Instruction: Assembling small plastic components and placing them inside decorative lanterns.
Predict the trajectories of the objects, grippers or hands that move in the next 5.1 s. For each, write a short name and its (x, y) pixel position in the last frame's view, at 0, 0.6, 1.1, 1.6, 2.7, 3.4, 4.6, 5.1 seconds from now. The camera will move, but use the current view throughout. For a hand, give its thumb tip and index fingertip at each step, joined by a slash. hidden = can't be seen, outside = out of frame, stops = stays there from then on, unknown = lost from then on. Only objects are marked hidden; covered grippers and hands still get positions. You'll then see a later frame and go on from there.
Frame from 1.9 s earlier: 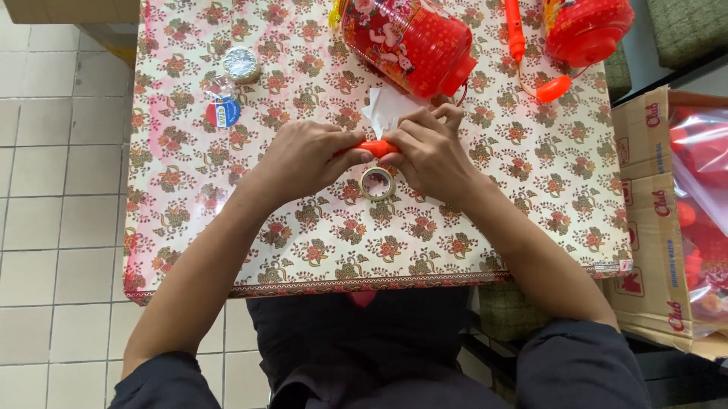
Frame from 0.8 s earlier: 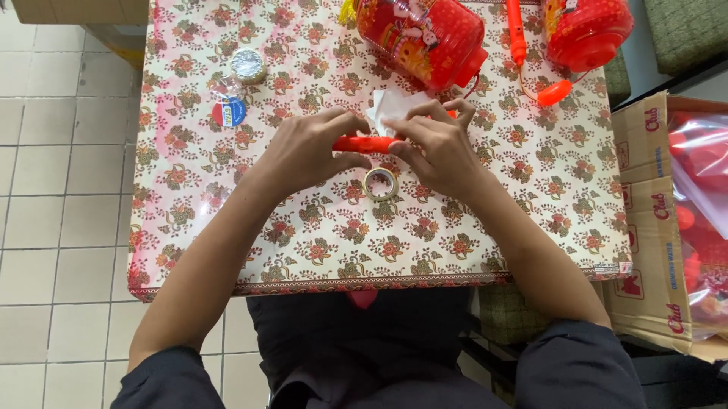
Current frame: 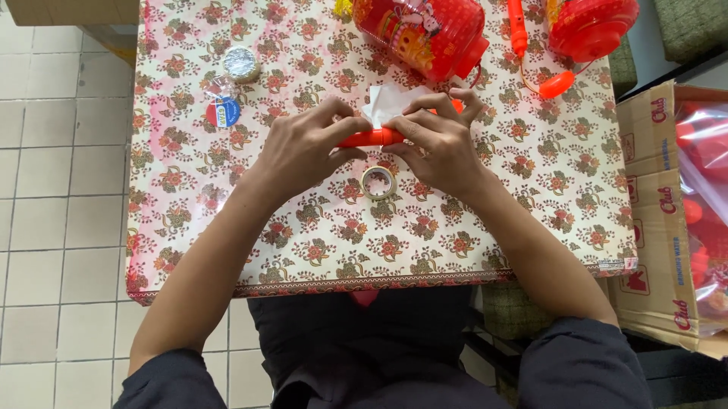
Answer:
orange plastic handle tube: (353, 139) (352, 142) (353, 143) (354, 140) (352, 151) (346, 133) (350, 146) (332, 122)
orange handle cap with wire: (392, 136) (391, 139) (390, 140) (390, 139) (388, 147) (401, 128) (381, 114) (381, 114)
blue and white battery: hidden hidden hidden hidden hidden (369, 128) (379, 147) (431, 99)
left hand: (368, 155)/(369, 126) (369, 158)/(367, 132) (364, 149)/(361, 142) (370, 149)/(368, 133) (373, 169)/(364, 144) (362, 143)/(362, 129) (373, 161)/(374, 138) (353, 128)/(347, 112)
right hand: (381, 144)/(390, 124) (374, 149)/(384, 123) (378, 145)/(384, 131) (381, 147)/(384, 126) (374, 158)/(378, 139) (390, 132)/(395, 115) (369, 156)/(376, 144) (448, 88)/(450, 80)

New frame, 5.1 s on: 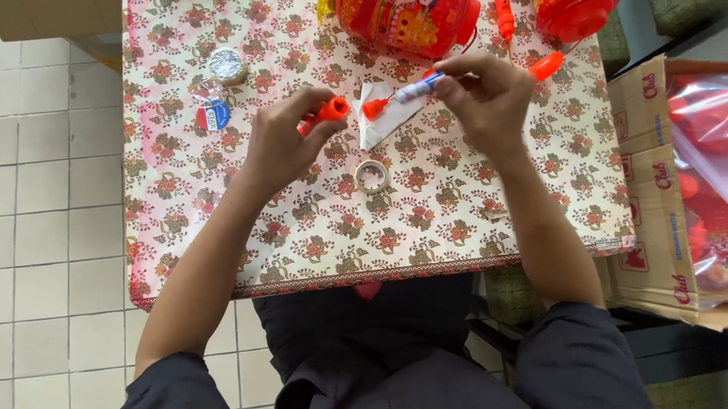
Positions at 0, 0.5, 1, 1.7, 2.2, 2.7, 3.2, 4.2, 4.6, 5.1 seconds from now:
orange plastic handle tube: (322, 117) (318, 114) (320, 116) (319, 109) (314, 106) (311, 104) (310, 106) (311, 101) (308, 102) (326, 111)
blue and white battery: (419, 87) (441, 135) (443, 132) (447, 128) (447, 128) (447, 128) (439, 135) (374, 179) stops
blue and white battery: hidden hidden hidden (365, 132) (436, 107) (453, 117) (441, 123) (376, 168) stops
left hand: (343, 121)/(336, 106) (341, 119)/(330, 98) (344, 118)/(336, 105) (339, 118)/(349, 120) (331, 102)/(310, 82) (331, 102)/(307, 80) (331, 106)/(307, 81) (333, 110)/(320, 83) (329, 109)/(323, 82) (338, 120)/(342, 98)
right hand: (436, 76)/(437, 68) (437, 118)/(432, 112) (395, 103)/(393, 97) (370, 124)/(354, 118) (445, 122)/(450, 124) (442, 137)/(451, 122) (433, 140)/(432, 129) (380, 134)/(376, 134) (373, 113)/(369, 97) (367, 114)/(372, 94)

